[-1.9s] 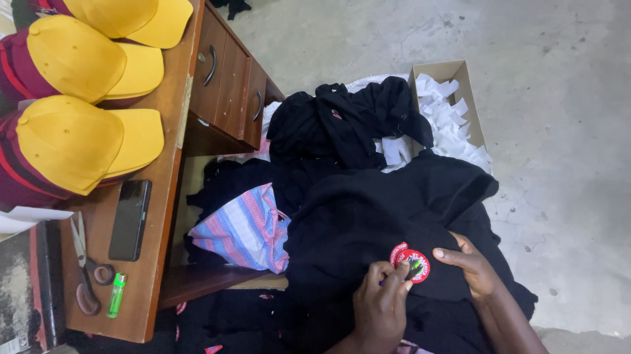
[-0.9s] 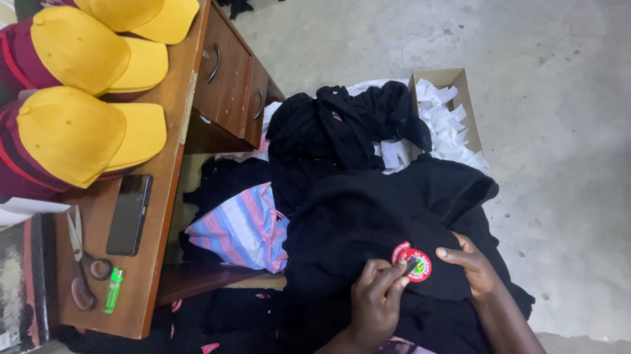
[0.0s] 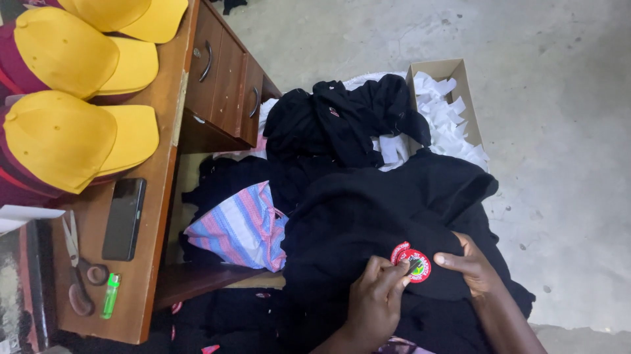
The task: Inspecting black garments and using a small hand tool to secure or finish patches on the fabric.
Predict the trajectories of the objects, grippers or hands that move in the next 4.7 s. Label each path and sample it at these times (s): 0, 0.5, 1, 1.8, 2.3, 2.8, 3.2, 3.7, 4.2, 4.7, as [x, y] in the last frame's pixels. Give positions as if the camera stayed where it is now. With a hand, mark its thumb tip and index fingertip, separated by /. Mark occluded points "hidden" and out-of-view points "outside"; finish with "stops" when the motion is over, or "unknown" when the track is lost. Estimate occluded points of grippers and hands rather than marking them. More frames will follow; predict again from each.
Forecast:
purple thread snips: [401, 271] [401, 272] [404, 273] [402, 271] [403, 273] [400, 271] [401, 270] [389, 270] [392, 274] [393, 274]

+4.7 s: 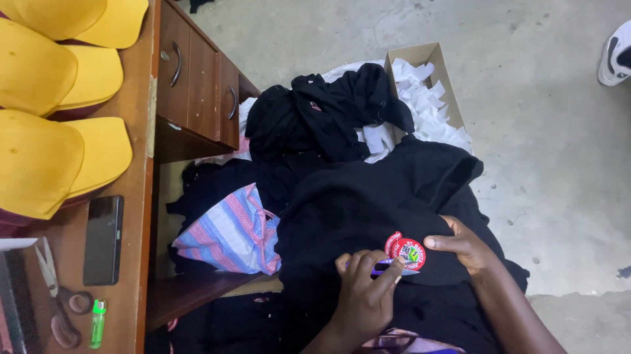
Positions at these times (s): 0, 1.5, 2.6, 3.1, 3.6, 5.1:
purple thread snips: [392, 267] [392, 258] [379, 262] [382, 262] [383, 262] [387, 279]
left hand: [391, 279]/[404, 263] [397, 262]/[406, 260] [391, 273]/[396, 258] [393, 267]/[398, 259] [388, 263]/[398, 258] [397, 283]/[388, 266]
right hand: [425, 243]/[413, 230] [423, 241]/[414, 227] [427, 267]/[406, 248] [429, 267]/[410, 249] [427, 269]/[404, 248] [428, 268]/[411, 248]

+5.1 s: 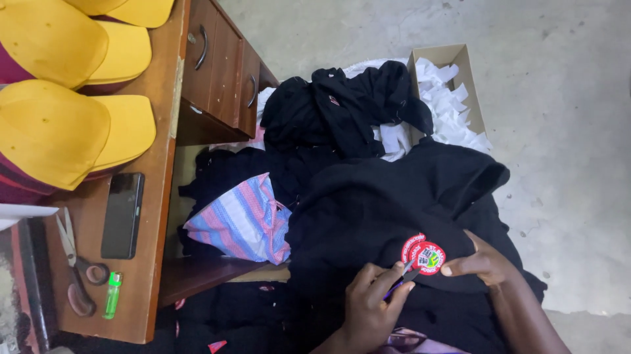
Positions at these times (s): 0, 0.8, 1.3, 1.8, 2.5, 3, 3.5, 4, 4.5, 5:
black sweater with red round patch: [401, 230] [400, 231] [400, 231] [398, 228] [401, 230] [396, 225] [396, 223] [395, 216] [397, 223] [393, 224]
purple thread snips: [400, 280] [405, 283] [403, 276] [390, 270] [383, 252] [396, 269] [399, 284] [402, 300] [405, 317] [397, 250]
left hand: [410, 285]/[403, 268] [416, 287]/[407, 273] [408, 282]/[399, 271] [402, 277]/[393, 256] [390, 260]/[393, 247] [413, 297]/[416, 265] [359, 216]/[358, 190] [378, 225]/[370, 196] [422, 310]/[433, 314] [410, 253]/[403, 220]
right hand: [442, 273]/[424, 251] [438, 274]/[422, 252] [440, 273]/[422, 249] [439, 268]/[423, 242] [454, 266]/[424, 237] [452, 235]/[431, 225] [451, 217]/[429, 221] [449, 217]/[431, 221] [453, 222]/[438, 221] [438, 238]/[426, 224]

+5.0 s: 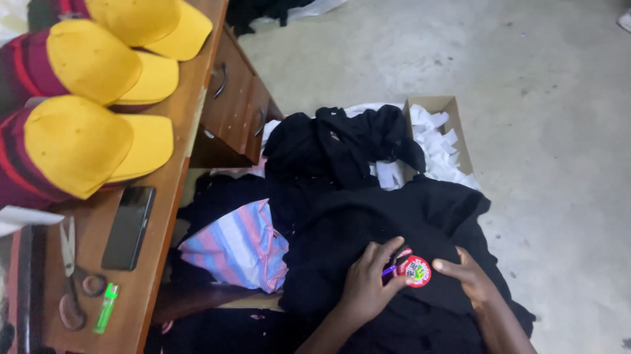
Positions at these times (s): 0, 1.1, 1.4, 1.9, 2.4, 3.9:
purple thread snips: [393, 268] [407, 271] [405, 269] [401, 269] hidden [114, 309]
green lighter: [107, 308] [107, 308] [107, 308] [107, 308] [107, 308] [108, 291]
left hand: [407, 271]/[401, 240] [408, 280]/[412, 263] [407, 277]/[414, 265] [401, 275]/[405, 259] [387, 261]/[390, 244] [115, 293]/[107, 283]
right hand: [432, 260]/[422, 248] [426, 263]/[417, 249] [426, 262]/[418, 250] [427, 263]/[417, 251] [441, 259]/[432, 249] [463, 264]/[450, 221]

